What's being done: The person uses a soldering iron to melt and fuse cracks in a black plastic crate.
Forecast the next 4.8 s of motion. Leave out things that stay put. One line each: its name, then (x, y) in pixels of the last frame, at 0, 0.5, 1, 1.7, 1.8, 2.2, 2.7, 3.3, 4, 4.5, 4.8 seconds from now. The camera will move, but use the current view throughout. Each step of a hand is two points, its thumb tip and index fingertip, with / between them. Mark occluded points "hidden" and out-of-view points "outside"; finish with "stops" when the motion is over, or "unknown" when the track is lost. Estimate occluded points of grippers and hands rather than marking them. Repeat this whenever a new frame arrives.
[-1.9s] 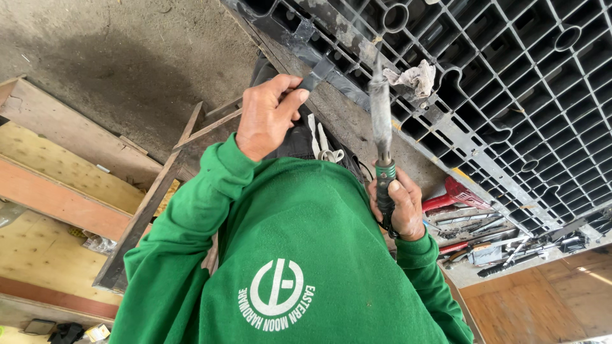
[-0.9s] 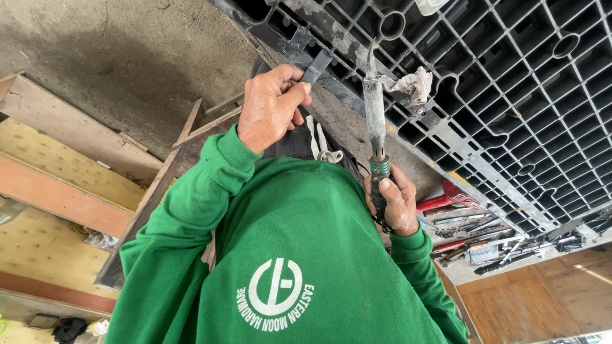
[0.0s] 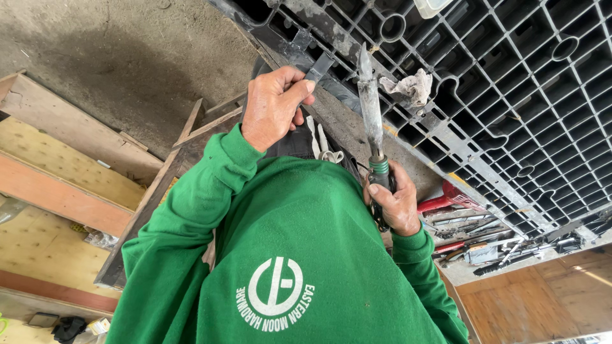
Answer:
right hand: (370, 185)/(374, 161) (383, 186)/(399, 158) (382, 176)/(393, 151) (385, 173)/(395, 146) (384, 172)/(395, 145) (387, 177)/(396, 150) stops

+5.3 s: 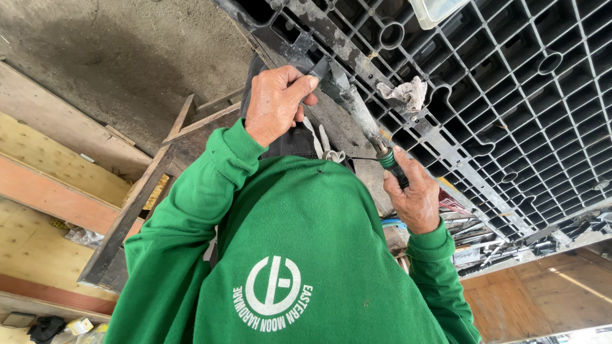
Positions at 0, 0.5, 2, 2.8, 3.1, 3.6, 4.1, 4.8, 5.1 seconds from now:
green-handled soldering iron: (374, 137) (372, 137) (376, 134) (382, 146) (416, 149) (473, 89) (468, 95) stops
crumpled white rag: (408, 93) (408, 93) (408, 93) (408, 93) (408, 93) (408, 93) (409, 83) (329, 55) (328, 53)
right hand: (387, 173)/(396, 147) (384, 174)/(395, 149) (390, 170)/(401, 144) (385, 186)/(377, 172) (402, 180)/(400, 168) (445, 119)/(473, 110) (397, 85)/(418, 68) (333, 63)/(332, 42) (333, 66)/(335, 48)

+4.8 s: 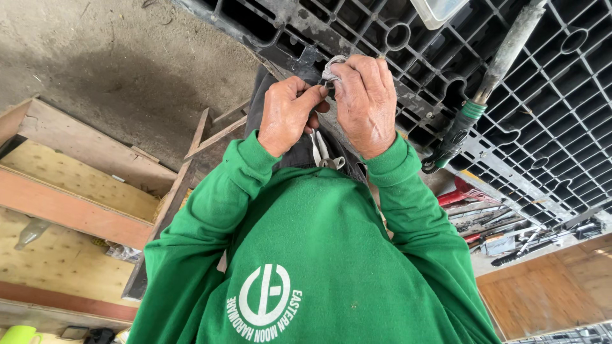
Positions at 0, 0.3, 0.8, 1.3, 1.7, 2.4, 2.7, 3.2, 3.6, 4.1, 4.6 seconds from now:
green-handled soldering iron: (485, 89) (485, 89) (485, 89) (485, 89) (485, 89) (474, 97) (428, 128) (383, 147) (378, 143) (382, 139) (381, 138)
crumpled white rag: (334, 69) (333, 67) (332, 66) (374, 86) (384, 90) stops
right hand: (338, 79)/(333, 60) (338, 80)/(337, 64) (334, 84)/(337, 66) (379, 101)/(396, 81) (420, 131)/(461, 118) (433, 142)/(454, 128) (401, 174)/(415, 157) (389, 189)/(405, 156) (386, 184)/(400, 149) (392, 180)/(404, 142) (393, 178)/(404, 140)

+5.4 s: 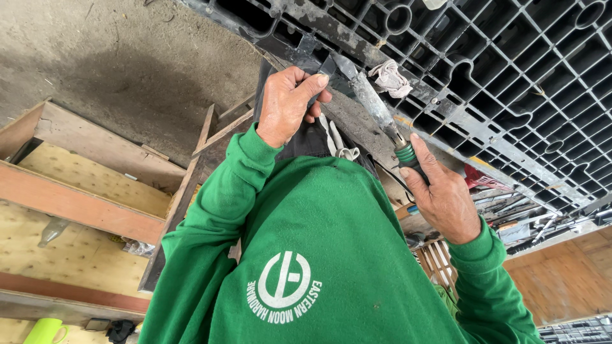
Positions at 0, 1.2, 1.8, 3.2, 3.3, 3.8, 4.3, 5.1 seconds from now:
green-handled soldering iron: (392, 131) (386, 145) (390, 140) (393, 120) (393, 119) (403, 148) (386, 149) (368, 143)
black plastic strip: (316, 92) (314, 101) (311, 101) (307, 104) (308, 104) (307, 100) (311, 96) (311, 94)
left hand: (321, 76)/(319, 89) (326, 84)/(323, 87) (318, 87)/(321, 99) (317, 90)/(319, 99) (317, 89)/(319, 100) (315, 87)/(318, 96) (317, 84)/(320, 93) (318, 81)/(320, 91)
right hand: (403, 172)/(414, 133) (394, 185)/(407, 153) (393, 178)/(410, 145) (453, 166)/(407, 143) (444, 160)/(408, 139) (433, 198)/(424, 168) (386, 192)/(406, 161) (376, 180)/(389, 148)

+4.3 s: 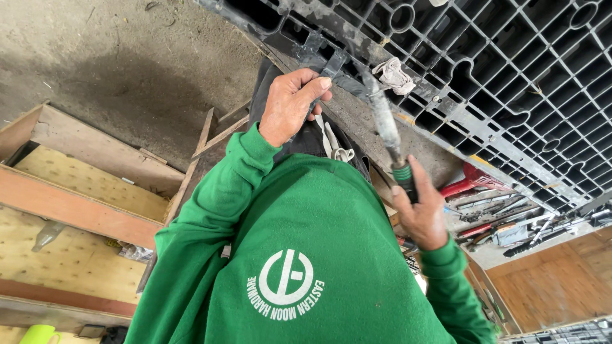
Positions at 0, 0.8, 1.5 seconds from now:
green-handled soldering iron: (393, 146) (375, 140) (379, 140)
right hand: (393, 189)/(413, 157) (384, 177)/(397, 145) (384, 172)/(400, 142)

